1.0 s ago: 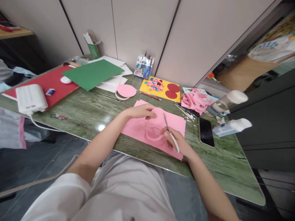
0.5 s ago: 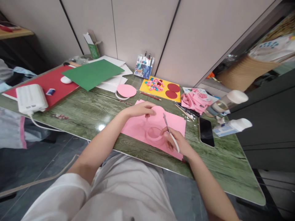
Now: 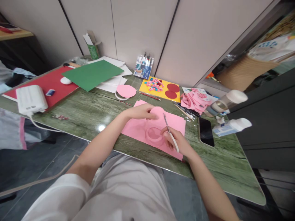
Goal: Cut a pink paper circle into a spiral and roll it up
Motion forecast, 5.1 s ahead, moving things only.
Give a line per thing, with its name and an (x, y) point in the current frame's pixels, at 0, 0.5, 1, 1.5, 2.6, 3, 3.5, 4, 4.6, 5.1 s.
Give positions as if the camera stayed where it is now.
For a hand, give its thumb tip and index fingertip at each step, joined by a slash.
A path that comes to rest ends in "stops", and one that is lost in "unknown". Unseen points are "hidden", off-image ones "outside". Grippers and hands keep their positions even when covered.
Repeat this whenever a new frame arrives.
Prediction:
left hand: (159, 118)/(152, 118) (157, 120)/(151, 119) (157, 118)/(150, 116) (156, 121)/(150, 120) (156, 116)/(150, 117) (155, 120)/(148, 119) (155, 118)/(148, 118) (155, 115)/(147, 114) stops

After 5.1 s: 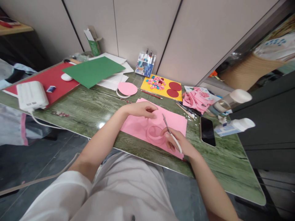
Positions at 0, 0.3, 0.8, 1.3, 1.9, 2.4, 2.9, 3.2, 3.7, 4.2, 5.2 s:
pink paper circle cut into a spiral: (157, 120) (157, 120) (160, 117) (158, 121) (158, 119) (158, 120) (157, 120) (158, 119) (158, 119) (157, 121) (162, 116)
left hand: (155, 117)/(149, 113) (156, 117)/(149, 113) (161, 116)/(152, 112) (159, 118)/(151, 116) (158, 116)/(151, 115) (158, 118)/(152, 118) (157, 117)/(152, 116) (158, 116)/(152, 116) (158, 114)/(150, 115) (157, 117)/(150, 117) (165, 113)/(154, 111)

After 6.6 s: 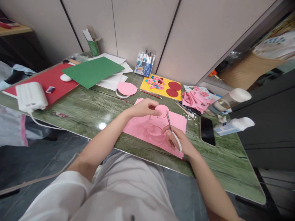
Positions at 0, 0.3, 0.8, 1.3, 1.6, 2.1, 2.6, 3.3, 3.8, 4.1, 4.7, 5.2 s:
pink paper circle cut into a spiral: (160, 117) (159, 121) (157, 120) (158, 118) (157, 121) (157, 122) (157, 121) (156, 123) stops
left hand: (161, 114)/(151, 110) (159, 117)/(149, 110) (157, 116)/(148, 110) (158, 115)/(149, 110) (159, 118)/(149, 113) (158, 118)/(149, 112) (158, 117)/(149, 110) (157, 118)/(148, 112) (158, 118)/(149, 112) (157, 116)/(148, 111) (157, 115)/(149, 112) (157, 120)/(150, 114)

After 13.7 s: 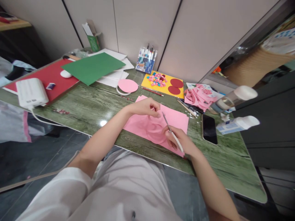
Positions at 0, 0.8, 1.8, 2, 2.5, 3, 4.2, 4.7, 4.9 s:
white-handled scissors: (171, 133) (172, 132) (172, 132) (172, 132) (171, 133) (171, 133) (171, 135) (185, 123) (180, 122)
left hand: (160, 117)/(154, 116) (157, 113)/(153, 113) (157, 115)/(154, 114) (157, 114)/(153, 113) (157, 114)/(154, 114) (157, 116)/(155, 117) (155, 113)/(154, 115) (159, 104)/(157, 106) (160, 101)/(158, 104)
right hand: (165, 133)/(163, 136) (165, 133)/(165, 137) (165, 133)/(165, 137) (165, 133)/(165, 137) (165, 134)/(164, 136) (165, 134)/(163, 137) (164, 137)/(164, 140) (178, 126)/(180, 121) (179, 125)/(180, 119)

